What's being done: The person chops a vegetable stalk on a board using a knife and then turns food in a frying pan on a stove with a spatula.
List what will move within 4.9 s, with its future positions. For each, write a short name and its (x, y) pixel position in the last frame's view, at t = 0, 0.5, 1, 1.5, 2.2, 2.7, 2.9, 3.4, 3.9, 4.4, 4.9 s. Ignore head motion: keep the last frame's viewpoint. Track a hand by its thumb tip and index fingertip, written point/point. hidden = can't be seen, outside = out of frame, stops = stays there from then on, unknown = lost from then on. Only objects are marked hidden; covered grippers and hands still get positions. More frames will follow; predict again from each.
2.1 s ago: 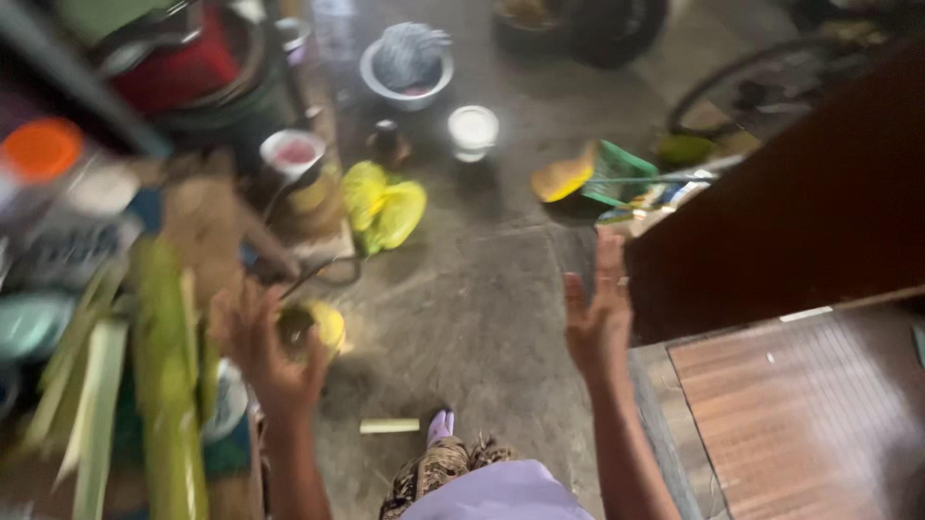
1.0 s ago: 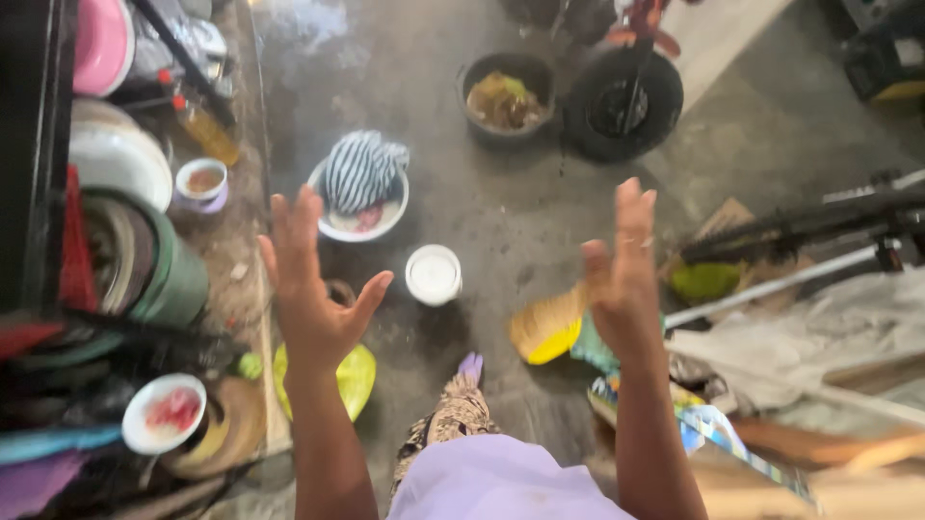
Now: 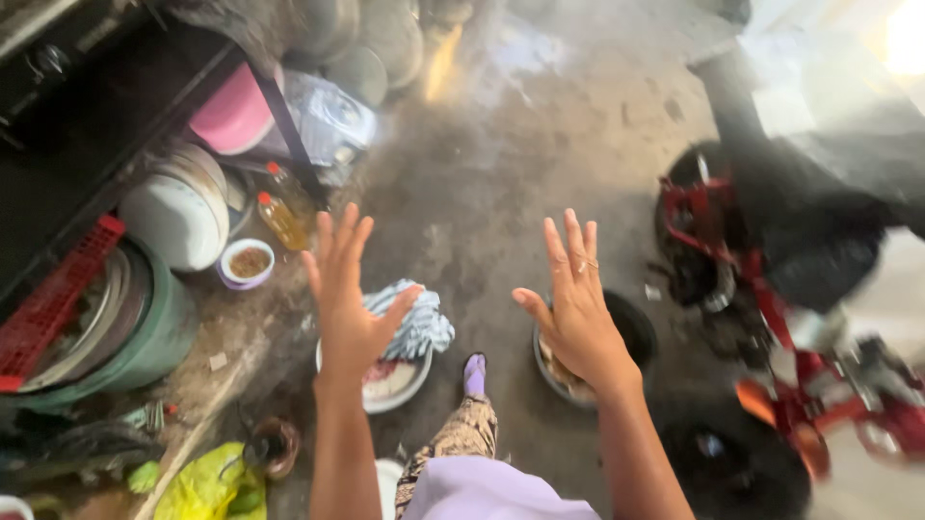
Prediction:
metal tongs: hidden hidden hidden (23, 12) outside outside outside outside outside outside outside
left hand: (424, 286)/(367, 215) (394, 154)/(327, 104) (277, 96)/(192, 69) (192, 124)/(102, 112) (157, 119)/(70, 106) outside outside outside outside outside outside
right hand: (515, 294)/(548, 223) (452, 135)/(460, 75) (295, 70)/(270, 14) (59, 27)/outside outside outside outside outside outside outside outside

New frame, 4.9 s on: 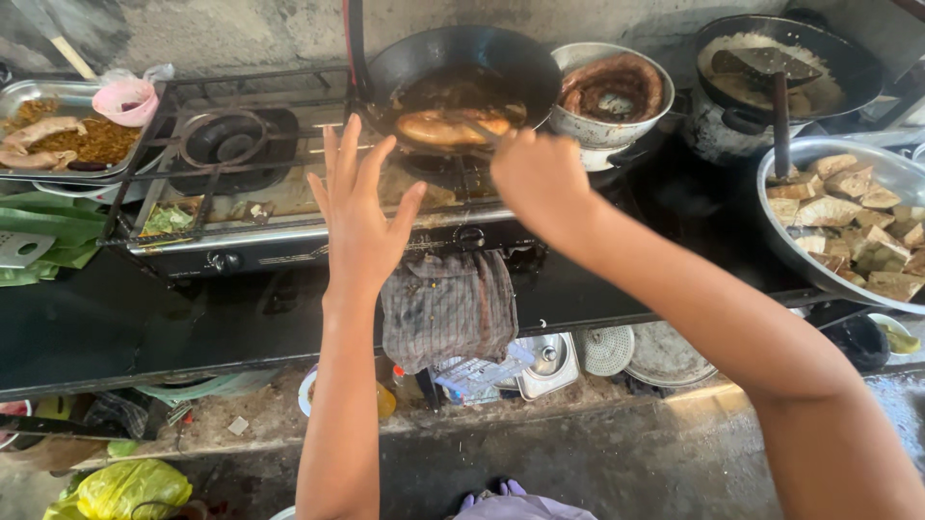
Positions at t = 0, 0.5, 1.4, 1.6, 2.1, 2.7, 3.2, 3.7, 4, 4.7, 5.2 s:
metal tongs: (484, 131) (504, 117) (453, 153) (452, 149) (518, 154) (631, 202) (526, 198) (519, 216) hidden hidden hidden
left hand: (421, 189)/(392, 143) (420, 194)/(395, 149) (406, 203)/(377, 157) (404, 204)/(375, 160) (448, 228)/(426, 181) (457, 260)/(434, 212) (457, 273)/(432, 233) (455, 313)/(427, 277) (487, 343)/(433, 303) outside/(431, 496) outside
right hand: (519, 163)/(522, 145) (564, 94)/(569, 86) (488, 162)/(487, 154) (483, 158)/(489, 150) (546, 189)/(566, 187) (664, 262)/(671, 259) (556, 245)/(563, 226) (529, 259)/(530, 227) (566, 333)/(600, 276) (542, 451)/(602, 382) outside

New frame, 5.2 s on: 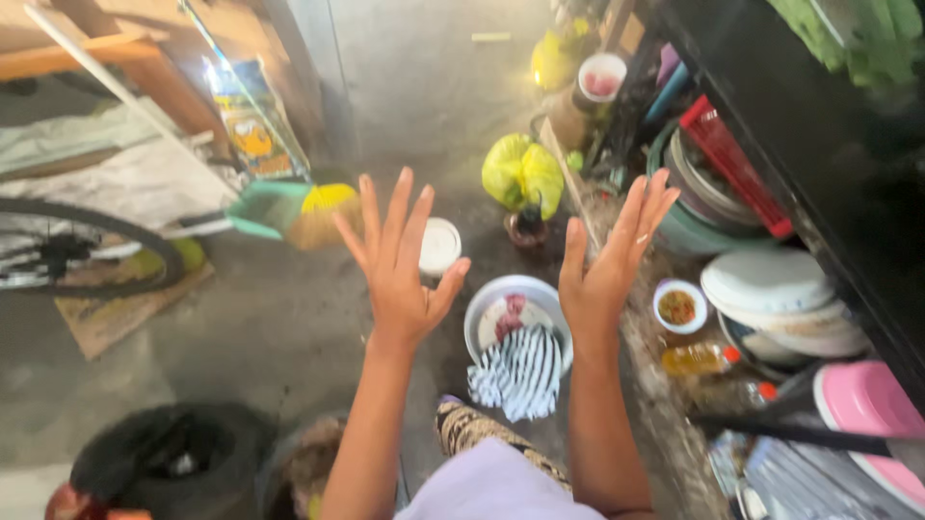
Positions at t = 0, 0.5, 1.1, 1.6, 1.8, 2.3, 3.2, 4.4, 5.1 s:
left hand: (471, 256)/(429, 192) (420, 272)/(368, 210) (319, 250)/(265, 181) (109, 167)/(47, 109) (68, 140)/(9, 87) (37, 30)/outside outside outside outside
right hand: (573, 221)/(644, 179) (504, 228)/(562, 182) (421, 222)/(474, 175) (217, 133)/(250, 71) (168, 106)/(192, 43) (137, 6)/outside outside outside outside

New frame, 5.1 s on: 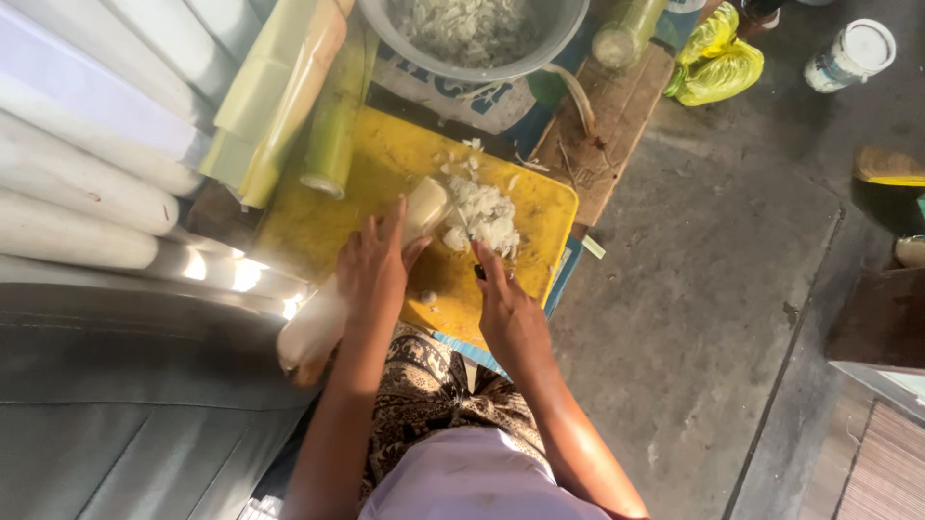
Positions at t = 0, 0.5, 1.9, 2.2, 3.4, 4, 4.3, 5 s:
red-handled knife: (473, 243) (454, 218) (448, 219) (468, 242) (456, 214) (455, 220) (475, 239) (459, 220)
left hand: (425, 243)/(395, 201) (424, 240)/(395, 201) (432, 219)/(395, 225) (429, 221)/(397, 222) (450, 234)/(402, 224) (453, 240)/(403, 215) (432, 223)/(392, 222) (433, 216)/(394, 223)
right hand: (482, 284)/(482, 242) (463, 275)/(463, 229) (455, 263)/(454, 228) (475, 284)/(473, 254) (469, 254)/(466, 222) (470, 264)/(467, 229) (492, 284)/(489, 246) (480, 261)/(471, 232)

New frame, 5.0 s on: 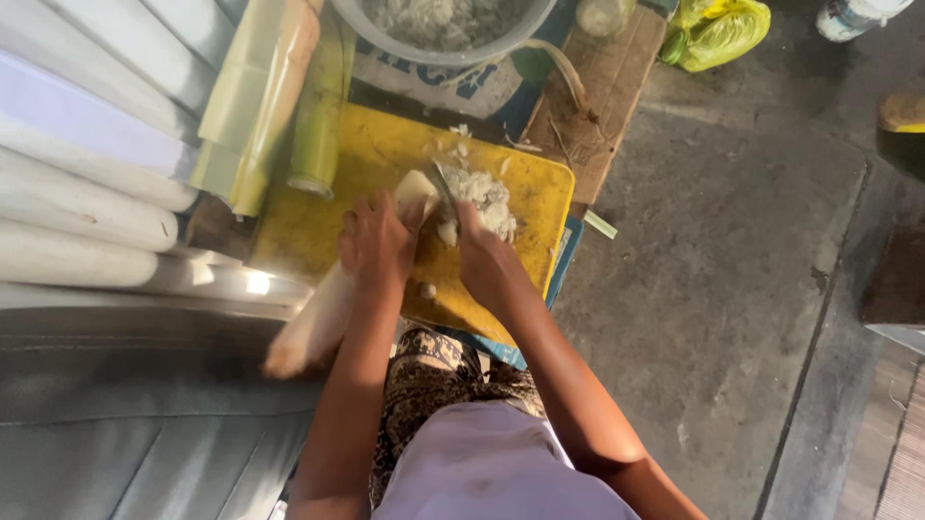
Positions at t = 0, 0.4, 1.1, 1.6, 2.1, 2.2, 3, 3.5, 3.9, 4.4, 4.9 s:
red-handled knife: (454, 205) (446, 219) (452, 211) (453, 218) (472, 242) (471, 241) (449, 219) (451, 224) (449, 210) (466, 233) (443, 222)
left hand: (422, 199)/(384, 210) (421, 199)/(384, 210) (427, 199)/(391, 207) (428, 200)/(389, 209) (422, 194)/(390, 209) (419, 193)/(390, 205) (423, 191)/(393, 208) (419, 193)/(390, 210) (429, 206)/(386, 205) (420, 234)/(368, 196) (423, 225)/(375, 207)
right hand: (473, 240)/(461, 212) (450, 257)/(457, 217) (465, 263)/(461, 218) (462, 265)/(458, 234) (484, 289)/(478, 249) (484, 284)/(478, 241) (463, 278)/(462, 226) (463, 278)/(463, 233) (458, 247)/(452, 222) (466, 244)/(461, 226) (457, 266)/(451, 221)

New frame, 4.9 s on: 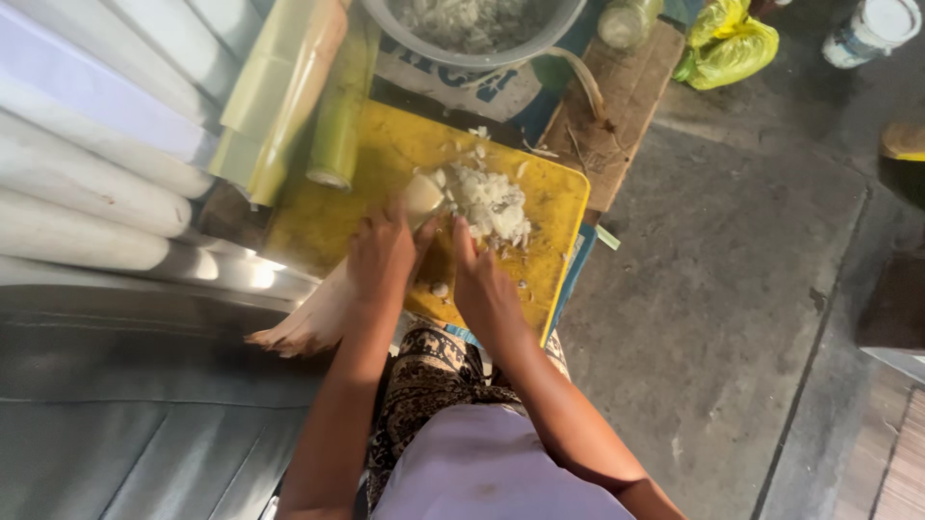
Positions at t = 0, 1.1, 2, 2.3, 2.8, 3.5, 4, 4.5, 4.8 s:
red-handled knife: (457, 217) (460, 225) (459, 210) (459, 224) (482, 234) (473, 237) (470, 215) (455, 216) (465, 240)
left hand: (435, 220)/(388, 200) (436, 218)/(398, 194) (435, 218)/(395, 211) (435, 213)/(394, 211) (450, 229)/(407, 200) (445, 229)/(402, 204) (448, 226)/(400, 215) stops
right hand: (468, 262)/(465, 216) (477, 279)/(471, 227) (479, 251)/(466, 218) (472, 282)/(475, 236) (496, 255)/(481, 223) (484, 286)/(482, 248) (483, 257)/(482, 225) (469, 258)/(461, 226) (480, 290)/(480, 246)

